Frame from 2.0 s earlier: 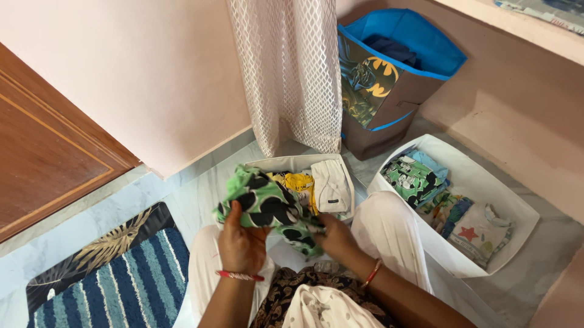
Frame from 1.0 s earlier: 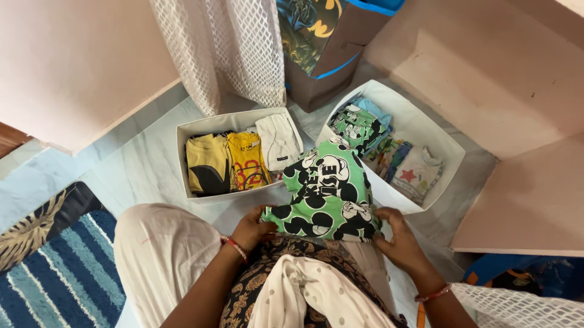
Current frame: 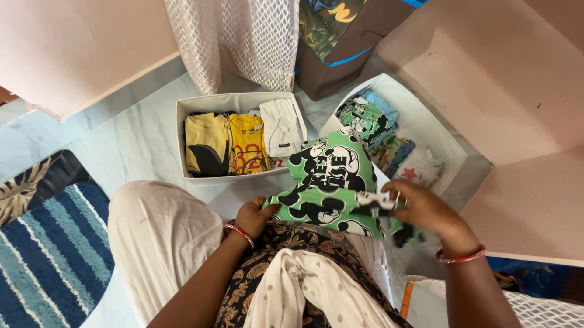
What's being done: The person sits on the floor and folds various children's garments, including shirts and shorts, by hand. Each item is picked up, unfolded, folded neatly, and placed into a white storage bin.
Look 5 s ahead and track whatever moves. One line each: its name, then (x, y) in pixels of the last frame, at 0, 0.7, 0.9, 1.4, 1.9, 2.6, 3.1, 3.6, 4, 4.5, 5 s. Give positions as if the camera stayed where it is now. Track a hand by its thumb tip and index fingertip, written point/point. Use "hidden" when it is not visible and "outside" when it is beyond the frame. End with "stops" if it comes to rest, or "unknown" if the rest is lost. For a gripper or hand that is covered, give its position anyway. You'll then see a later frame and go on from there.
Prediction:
green Mickey Mouse shirt: (332, 187) (332, 185) (330, 188) (327, 201) (332, 193) (333, 190) (332, 202) (333, 202) (320, 204) (331, 185) (333, 200)
left hand: (279, 206)/(275, 211) (274, 216)/(269, 215) (271, 193)/(272, 187) (293, 171)/(297, 164) (299, 152)/(299, 157) (296, 140)/(299, 116) (296, 202)/(296, 171) (298, 200)/(292, 155) (297, 197)/(287, 153) (301, 192)/(304, 187) (295, 183)/(293, 185)
right hand: (389, 214)/(385, 192) (399, 218)/(398, 214) (390, 196)/(389, 187) (359, 156)/(357, 157) (375, 157)/(378, 155) (388, 169)/(389, 155) (391, 212)/(391, 203) (366, 167)/(364, 153) (297, 169)/(294, 155) (349, 154)/(352, 138) (391, 188)/(392, 187)

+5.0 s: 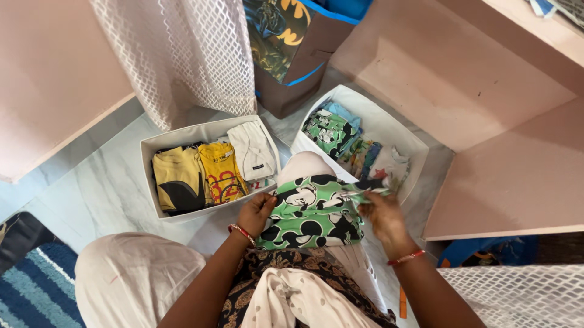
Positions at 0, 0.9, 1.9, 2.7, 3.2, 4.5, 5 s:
green Mickey Mouse shirt: (313, 212) (317, 211) (318, 206) (301, 212) (295, 217) (335, 126) (341, 129)
left hand: (274, 202)/(272, 204) (265, 207)/(265, 196) (294, 211)/(297, 202) (279, 209)/(273, 200) (256, 210)/(257, 207) (245, 215)/(246, 214) (237, 189)/(233, 191)
right hand: (365, 192)/(366, 191) (382, 193)/(380, 187) (342, 181)/(346, 162) (320, 205)/(329, 177) (320, 215)/(317, 195) (325, 146)/(326, 133) (305, 173)/(306, 163)

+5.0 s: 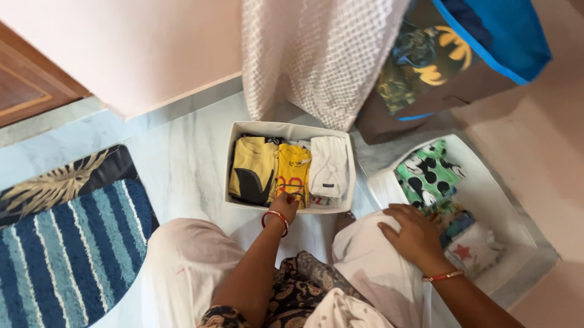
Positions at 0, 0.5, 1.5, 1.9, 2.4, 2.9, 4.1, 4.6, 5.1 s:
pale yellow cartoon shirt: (253, 169) (258, 166) (271, 152) (338, 240) (418, 312) (390, 277) (388, 272) (381, 279) outside
left hand: (297, 200)/(292, 199) (265, 184)/(255, 194) (292, 153)/(278, 151) (352, 246)/(354, 216) (385, 289)/(389, 255) (347, 229)/(347, 227) (353, 231)/(338, 229) (361, 256)/(361, 244) (457, 324)/(453, 285)
right hand: (381, 223)/(386, 212) (394, 219)/(395, 210) (385, 216)/(387, 208) (383, 220)/(373, 199) (462, 286)/(443, 248) (419, 287)/(429, 275) (362, 270)/(387, 238) (424, 271)/(440, 258) (466, 317)/(473, 282)

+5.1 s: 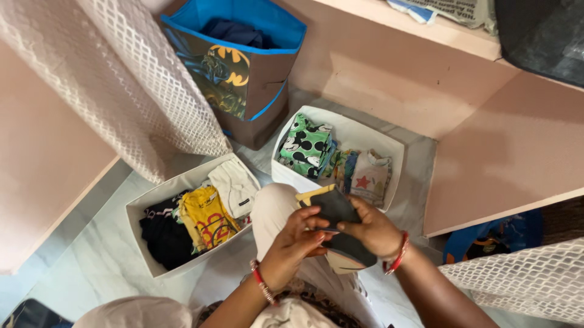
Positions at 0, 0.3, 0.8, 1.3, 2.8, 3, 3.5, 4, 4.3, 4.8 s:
pale yellow cartoon shirt: (336, 228) (360, 174) (363, 173) (370, 169) stops
pale yellow cartoon shirt: hidden hidden hidden hidden hidden hidden (215, 224) (212, 204) (216, 206) (216, 198)
bright yellow number 32 shirt: (208, 217) (208, 217) (208, 217) (208, 217) (213, 199) (214, 200) (187, 184) (162, 223) stops
left hand: (316, 233)/(314, 210) (226, 233)/(228, 224) (194, 263)/(195, 261) (214, 238)/(213, 241) (232, 222)/(221, 228) (238, 217)/(229, 222) (186, 204)/(180, 202) (220, 228)/(217, 232) (229, 225)/(228, 229) (224, 199)/(228, 203)
right hand: (337, 225)/(333, 200) (378, 156)/(373, 141) (359, 198)/(354, 190) (319, 191)/(317, 179) (303, 191)/(294, 178) (303, 192)/(294, 179) (298, 191)/(289, 177) (301, 191)/(291, 178) (300, 191)/(291, 178) (263, 205)/(254, 177)

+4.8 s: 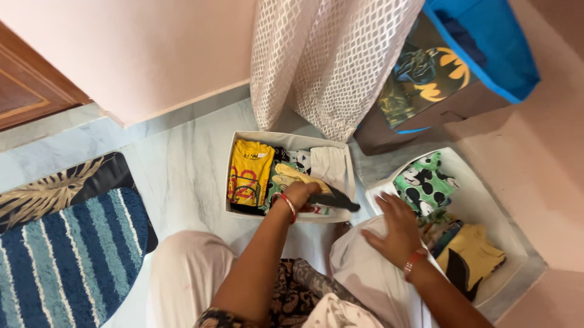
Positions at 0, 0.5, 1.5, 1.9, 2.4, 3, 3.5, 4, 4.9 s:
pale yellow cartoon shirt: (315, 187) (365, 243) (384, 284) (375, 279) (357, 265) (389, 269) (533, 224) (459, 246) (447, 244)
left hand: (317, 190)/(317, 195) (311, 228)/(303, 215) (354, 257)/(357, 242) (349, 242)/(344, 234) (337, 233)/(330, 231) (360, 254)/(365, 255) (303, 226)/(307, 227) (275, 235)/(277, 236) (261, 242)/(260, 244)
right hand: (363, 230)/(375, 199) (398, 237)/(397, 215) (428, 268)/(432, 265) (390, 280)/(399, 257) (411, 268)/(395, 263) (451, 286)/(450, 262) (522, 257)/(530, 247) (438, 266)/(440, 260) (423, 244)/(446, 235)

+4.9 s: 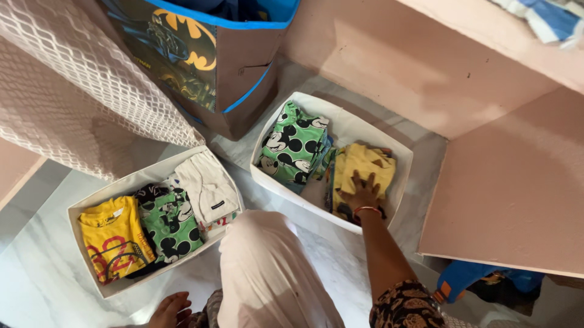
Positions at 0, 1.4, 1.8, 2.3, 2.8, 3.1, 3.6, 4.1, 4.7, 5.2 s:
pale yellow cartoon shirt: (364, 178) (387, 174) stops
bright yellow number 32 shirt: (115, 239) (133, 220) (117, 217) (115, 326) outside outside outside outside outside outside
bright yellow garment with red graphic: hidden hidden hidden (195, 274) (208, 289) (230, 240) (179, 303) (194, 295) hidden hidden
left hand: (182, 293)/(187, 292) (154, 235)/(149, 242) (144, 204)/(138, 206) (178, 260)/(183, 262) (178, 296)/(170, 286) outside (173, 310)/(153, 289) outside/(181, 297) outside/(155, 295) (153, 307)/(182, 282)
right hand: (338, 194)/(355, 173) (288, 208)/(283, 191) (263, 219)/(260, 198) (186, 284)/(183, 259) (206, 274)/(196, 274) (242, 218)/(230, 220) (177, 292)/(172, 291) (201, 292)/(186, 270) outside/(191, 321) outside/(208, 300)

